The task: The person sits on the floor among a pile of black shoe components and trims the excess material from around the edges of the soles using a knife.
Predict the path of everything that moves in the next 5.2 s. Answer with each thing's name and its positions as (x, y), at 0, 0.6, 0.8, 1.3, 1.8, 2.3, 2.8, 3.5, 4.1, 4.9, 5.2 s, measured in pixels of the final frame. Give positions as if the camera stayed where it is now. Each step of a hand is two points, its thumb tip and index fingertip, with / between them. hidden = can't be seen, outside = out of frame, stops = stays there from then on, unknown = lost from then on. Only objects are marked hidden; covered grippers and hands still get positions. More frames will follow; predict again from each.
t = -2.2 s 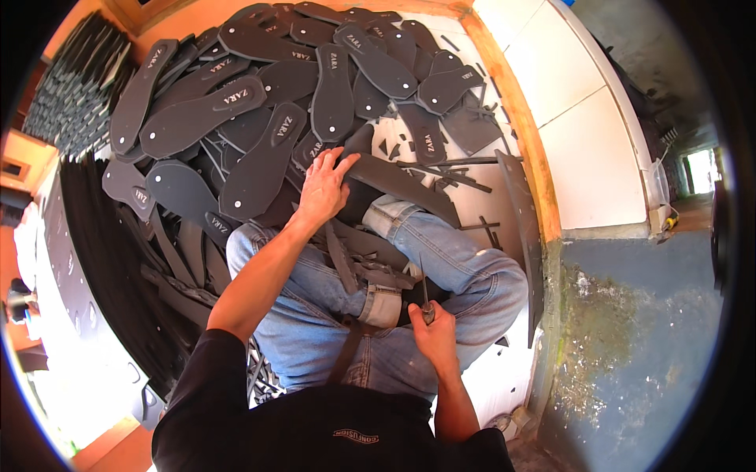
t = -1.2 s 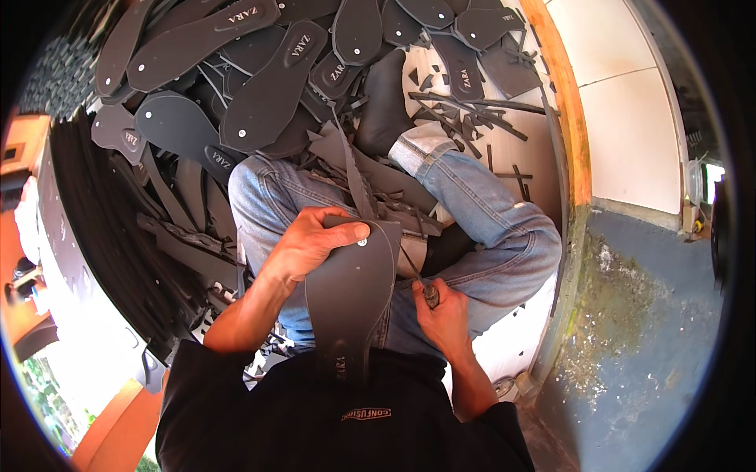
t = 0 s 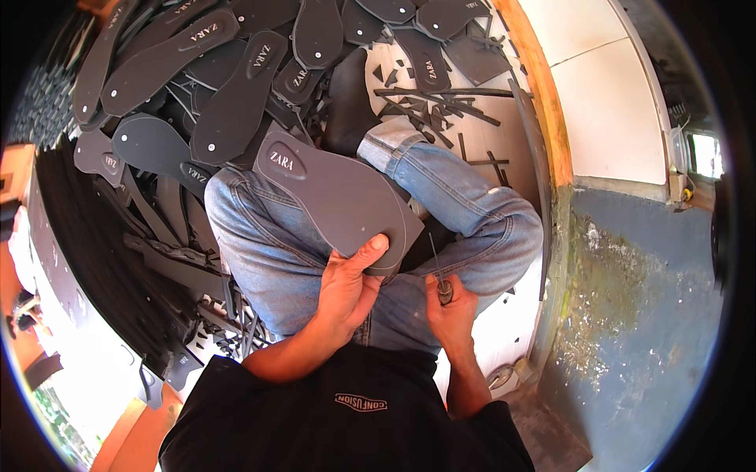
knife: (439, 274) (418, 267) (411, 242) (413, 275) (396, 275) (471, 222) (433, 281) (425, 240) (414, 242) (409, 244) (544, 200)
black ZARA sole: (337, 198) (327, 216) (326, 224) (326, 271) (333, 304) (316, 160) (332, 218) (320, 217) outside stops
black sheet of embossed soles: (535, 171) (535, 171) (535, 171) (535, 171) (535, 171) (535, 171) (535, 171) (535, 171) (535, 171) (535, 171) (533, 154)
black ZARA sole: (169, 61) (169, 61) (169, 61) (169, 61) (169, 61) (169, 61) (169, 61) (169, 61) (169, 61) (179, 34) (181, 34)
black ZARA sole: (237, 99) (237, 99) (237, 99) (237, 99) (237, 99) (237, 99) (237, 99) (237, 99) (237, 99) (241, 25) (240, 24)
left hand: (380, 239)/(372, 220) (374, 256)/(367, 238) (372, 272)/(366, 253) (282, 188)/(288, 191) (332, 230)/(333, 234) (222, 195)/(222, 183) (372, 254)/(372, 242) (360, 278)/(357, 257) (213, 143)/(176, 123) (241, 63)/(210, 36) (231, 68)/(214, 50)
right hand: (430, 281)/(441, 297) (412, 276)/(421, 276) (394, 245)/(401, 251) (386, 297)/(398, 307) (385, 275)/(401, 282) (442, 226)/(446, 248) (427, 290)/(438, 305) (412, 251)/(421, 264) (404, 251)/(416, 263) (401, 250)/(413, 258) (531, 197)/(544, 202)

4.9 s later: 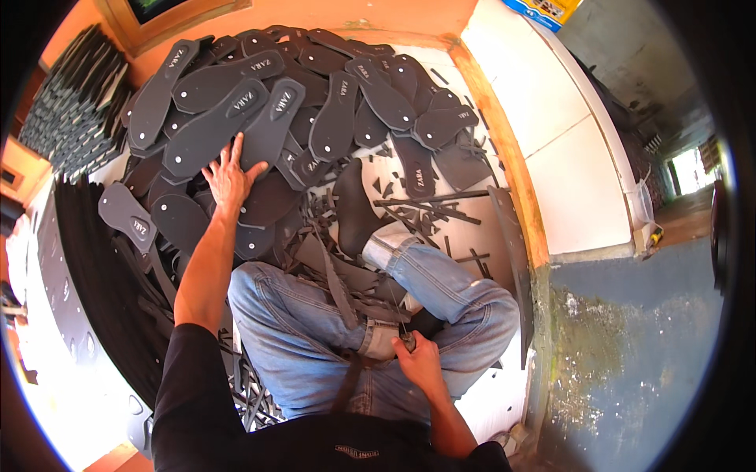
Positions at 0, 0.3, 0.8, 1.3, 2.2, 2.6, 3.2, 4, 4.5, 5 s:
knife: (404, 333) (517, 285) (483, 244) (460, 337) (410, 389) (404, 391) (398, 383) hidden hidden (346, 277)
black sheet of embossed soles: (512, 254) (505, 248) (465, 194) (419, 269) (392, 295) (388, 299) (379, 299) (375, 291) (378, 287) (398, 268)
black ZARA sole: hidden hidden hidden hidden hidden hidden hidden hidden (324, 328) (298, 339)
black ZARA sole: (215, 127) (219, 131) (238, 182) stops
black ZARA sole: (267, 130) (269, 132) (286, 189) stops
left hand: (264, 165)/(239, 133) (257, 170)/(243, 149) (275, 269)/(279, 261) (351, 307)/(358, 301) (339, 340)/(349, 339) (343, 346)/(349, 350) (340, 348)/(347, 356) (355, 342)/(366, 351) (341, 353)/(353, 366) (306, 390)/(313, 391)
right hand: (397, 338)/(407, 344) (506, 285)/(518, 286) (485, 259)/(494, 249) (442, 338)/(444, 334) (399, 400)/(414, 410) (398, 398)/(406, 406) (392, 387)/(399, 391) (361, 351)/(363, 336) (338, 297)/(345, 297) (318, 312)/(325, 323)

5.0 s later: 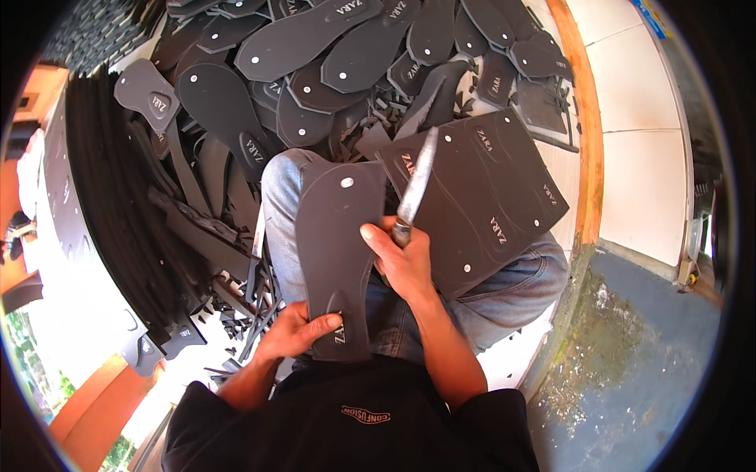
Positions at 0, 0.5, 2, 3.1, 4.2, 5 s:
knife: (415, 189) (449, 302) (473, 305) (452, 307) (476, 303) (503, 260)
black ZARA sole: (339, 254) (380, 308) (413, 227) (386, 318) (414, 226) (378, 231)
left hand: (337, 319)/(341, 318) (394, 239)/(380, 250) (446, 276)/(446, 266) (395, 232)/(393, 236) (446, 273)/(448, 266) (415, 314)/(414, 301)
right hand: (372, 225)/(376, 240) (441, 303)/(452, 324) (465, 316)/(472, 325) (436, 310)/(448, 326) (468, 307)/(475, 324) (461, 284)/(456, 297)

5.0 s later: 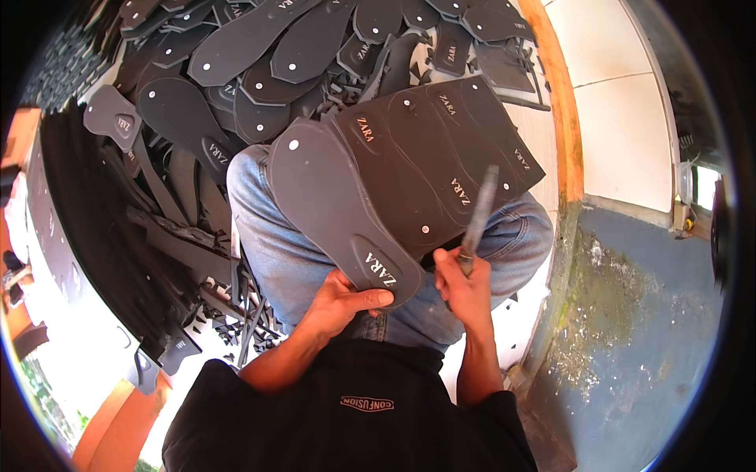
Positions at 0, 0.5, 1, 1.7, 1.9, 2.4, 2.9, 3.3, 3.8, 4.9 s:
knife: (477, 224) (461, 264) (503, 253) (470, 258) (450, 279) (426, 309) (419, 302) (416, 295) hidden hidden
black sheet of embossed soles: (439, 159) (439, 159) (439, 159) (434, 159) (425, 173) (413, 194) (403, 195) (400, 198) (398, 198) (395, 190)
black ZARA sole: (340, 212) (355, 202) (391, 101) hidden hidden hidden hidden hidden hidden hidden
left hand: (390, 292)/(389, 279) (355, 226)/(359, 210) (362, 67)/(362, 62) (402, 208)/(401, 206) (370, 221)/(371, 216) (358, 251)/(361, 246) (356, 261)/(361, 255) (355, 264)/(360, 256) (353, 266)/(361, 258) (360, 260)/(370, 258)
right hand: (436, 255)/(434, 269) (418, 278)/(427, 293) (481, 261)/(466, 269) (447, 281)/(444, 282) (435, 301)/(435, 295) (423, 327)/(422, 318) (415, 314)/(412, 313) (407, 295)/(409, 295) (388, 275)/(390, 255) (359, 229)/(362, 213)

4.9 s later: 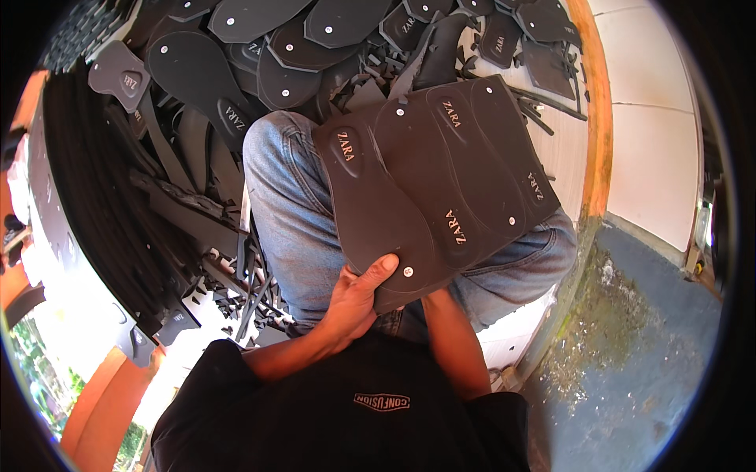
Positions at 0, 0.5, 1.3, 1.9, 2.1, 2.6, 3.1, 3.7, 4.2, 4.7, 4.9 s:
knife: hidden hidden (557, 190) (567, 219) (511, 224) (538, 224) (485, 248) (474, 234) (484, 213) (493, 225) (451, 272)
black sheet of embossed soles: (435, 183) (460, 162) (505, 141) stops
black ZARA sole: hidden (390, 215) (375, 221) (350, 279) (375, 287) (401, 185) (426, 162) (417, 164) (405, 199) (393, 226) (378, 258)
left hand: (390, 255)/(398, 252) (413, 258)/(419, 253) (226, 198)/(287, 185) (347, 207)/(347, 200) (384, 223)/(388, 216) (446, 244)/(453, 230) (465, 174)/(468, 190) (458, 186)/(452, 194) (438, 229)/(439, 234) (404, 275)/(409, 256) (352, 170)/(360, 170)
right hand: (386, 216)/(390, 199) (386, 200)/(388, 187) (499, 212)/(489, 209) (534, 223)/(530, 213) (484, 246)/(472, 233) (480, 235)/(475, 249) (475, 258)/(479, 280) (465, 233)/(469, 250) (467, 235)/(475, 236) (447, 268)/(442, 269) (420, 306)/(422, 306)

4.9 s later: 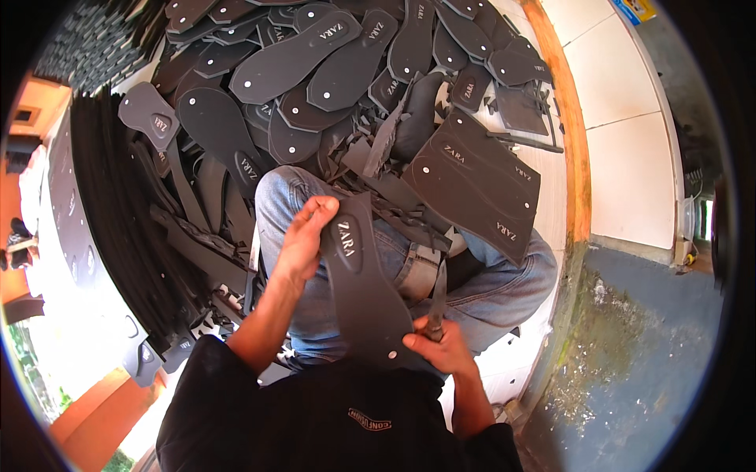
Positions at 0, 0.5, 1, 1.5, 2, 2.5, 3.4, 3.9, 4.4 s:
knife: (437, 301) (429, 301) (492, 234) (468, 304) (447, 309) (441, 310) (435, 287) (427, 255) (541, 243)
black ZARA sole: (370, 289) (370, 319) (356, 255) (396, 237) (377, 254) (365, 271) (384, 323) (392, 325) (400, 273)
left hand: (345, 214)/(352, 215) (387, 243)/(382, 253) (286, 199)/(297, 194) (436, 275)/(436, 268) (410, 304)/(411, 301) (337, 215)/(345, 216) (400, 267)/(403, 266) (411, 273)/(412, 272) (411, 264)/(418, 247)
right hand: (410, 333)/(413, 334) (418, 302)/(431, 317) (460, 253)/(463, 268) (461, 311)/(468, 331) (441, 312)/(448, 316) (412, 335)/(420, 342) (424, 293)/(430, 290) (422, 269)/(429, 262) (494, 243)/(484, 246)

